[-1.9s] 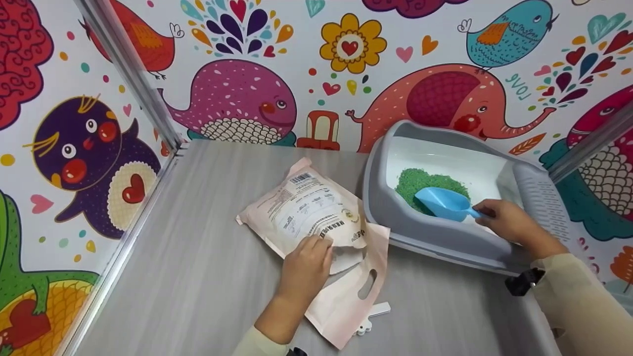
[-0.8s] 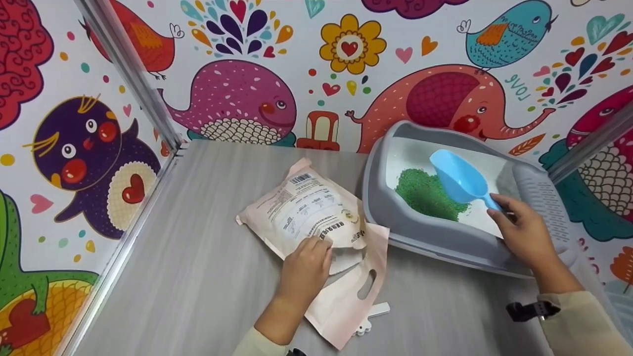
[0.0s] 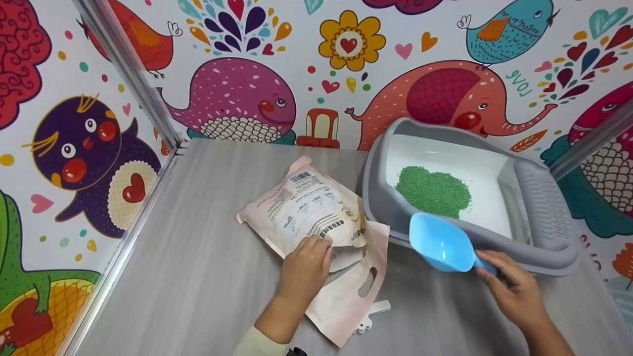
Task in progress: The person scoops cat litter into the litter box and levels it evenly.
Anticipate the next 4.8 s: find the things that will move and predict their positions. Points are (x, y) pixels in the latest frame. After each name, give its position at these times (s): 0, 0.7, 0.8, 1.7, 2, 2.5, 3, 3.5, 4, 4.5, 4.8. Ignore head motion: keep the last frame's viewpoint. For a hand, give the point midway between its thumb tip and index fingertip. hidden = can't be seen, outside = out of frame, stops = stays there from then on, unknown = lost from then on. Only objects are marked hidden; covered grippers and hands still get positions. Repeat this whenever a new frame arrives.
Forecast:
blue plastic scoop: (450, 247) (446, 276) (448, 276) (456, 280) stops
pink cat litter bag: (318, 235) (318, 236) (318, 237) (313, 241) (310, 241) (307, 242) (300, 245) (300, 247) (299, 246) (299, 245) (296, 235)
left hand: (331, 250) (329, 255) (328, 256) (310, 265) (306, 266) (301, 267) (288, 278) (284, 282) (255, 284) (250, 288) (249, 275)
right hand: (479, 267) (474, 287) (477, 288) (475, 286) (453, 279) (392, 261) (368, 260) (366, 264) (367, 260) (367, 262) (363, 253)

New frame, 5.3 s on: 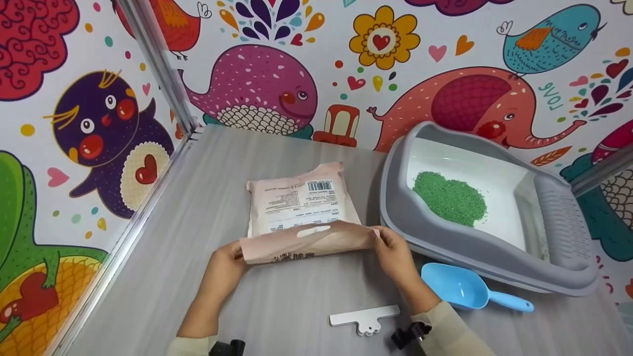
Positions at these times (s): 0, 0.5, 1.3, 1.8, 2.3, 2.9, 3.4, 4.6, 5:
left hand: (253, 256) (253, 256) (254, 255) (259, 232) (304, 252) (278, 236) (268, 239) (266, 247) (263, 247)
right hand: (368, 236) (363, 224) (350, 240) (338, 241) (334, 233) (329, 232) (337, 230) (362, 307) (360, 330)

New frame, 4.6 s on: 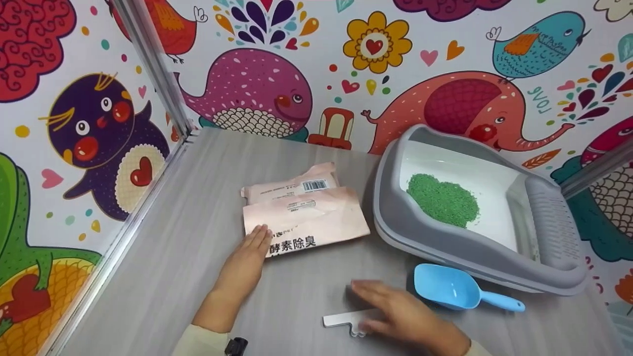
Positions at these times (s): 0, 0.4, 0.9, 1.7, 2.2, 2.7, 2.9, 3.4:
white bag clip: (356, 320) (354, 321) (353, 320) (351, 309) (327, 278) (317, 253) (313, 252) (309, 251)
right hand: (356, 308) (354, 331) (355, 332) (355, 313) (332, 281) (326, 256) (322, 254) (316, 255)

